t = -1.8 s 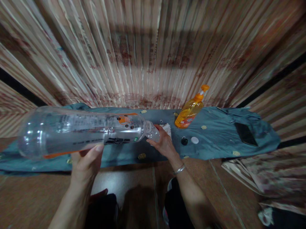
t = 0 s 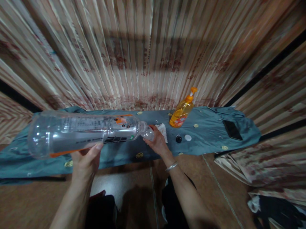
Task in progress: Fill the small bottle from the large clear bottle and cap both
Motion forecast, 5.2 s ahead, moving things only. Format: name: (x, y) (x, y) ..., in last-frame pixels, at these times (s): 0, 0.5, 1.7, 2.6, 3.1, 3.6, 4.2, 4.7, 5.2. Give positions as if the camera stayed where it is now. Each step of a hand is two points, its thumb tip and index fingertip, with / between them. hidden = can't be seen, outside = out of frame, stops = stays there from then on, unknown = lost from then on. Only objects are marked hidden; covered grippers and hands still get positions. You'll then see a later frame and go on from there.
large clear plastic bottle: (85, 132) (83, 132) (81, 129) (82, 129) (82, 128) (84, 125) (86, 122) (89, 121) (89, 121)
left hand: (104, 140)/(90, 130) (102, 141)/(85, 127) (102, 138)/(82, 121) (101, 139)/(80, 122) (101, 138)/(77, 119) (102, 136)/(88, 127) (104, 134)/(94, 137) (106, 132)/(97, 136) (107, 131)/(99, 135)

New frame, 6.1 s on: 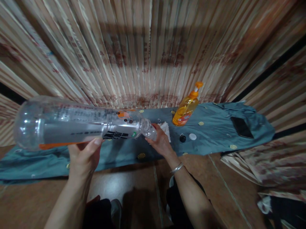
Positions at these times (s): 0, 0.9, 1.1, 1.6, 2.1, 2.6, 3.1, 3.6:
left hand: (103, 136)/(92, 138) (103, 137)/(94, 141) (96, 137)/(92, 140) (101, 136)/(93, 144) (104, 136)/(94, 142) (106, 133)/(97, 139) (106, 133)/(94, 139) unknown

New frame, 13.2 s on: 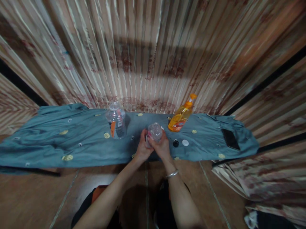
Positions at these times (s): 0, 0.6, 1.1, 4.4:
black bottle cap: (175, 143) (176, 142) (176, 141) (155, 125)
right hand: (149, 138)/(158, 127) (175, 137)/(179, 130) (173, 143)/(173, 138) (154, 129)/(152, 123)

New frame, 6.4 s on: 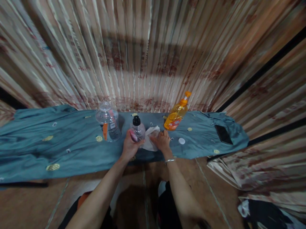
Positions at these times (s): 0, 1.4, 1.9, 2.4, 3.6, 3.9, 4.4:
small clear bottle with pink label: (138, 132) (138, 135) (138, 136) (137, 135) (139, 137) (137, 137) (131, 135)
black bottle cap: (136, 120) (137, 125) (137, 125) (137, 124) (139, 125) (136, 126) (122, 122)
white tissue: (151, 138) (149, 129) (150, 131) (148, 138) (148, 138) (147, 139) (143, 140)
left hand: (145, 139)/(136, 131) (146, 142)/(135, 131) (141, 143)/(135, 131) (141, 143)/(134, 130) (141, 145)/(137, 133) (140, 145)/(134, 133) (136, 141)/(129, 135)
right hand: (152, 137)/(159, 134) (149, 130)/(146, 128) (152, 131)/(148, 128) (148, 138)/(147, 132) (148, 136)/(147, 132) (147, 138)/(147, 133) (144, 142)/(143, 136)

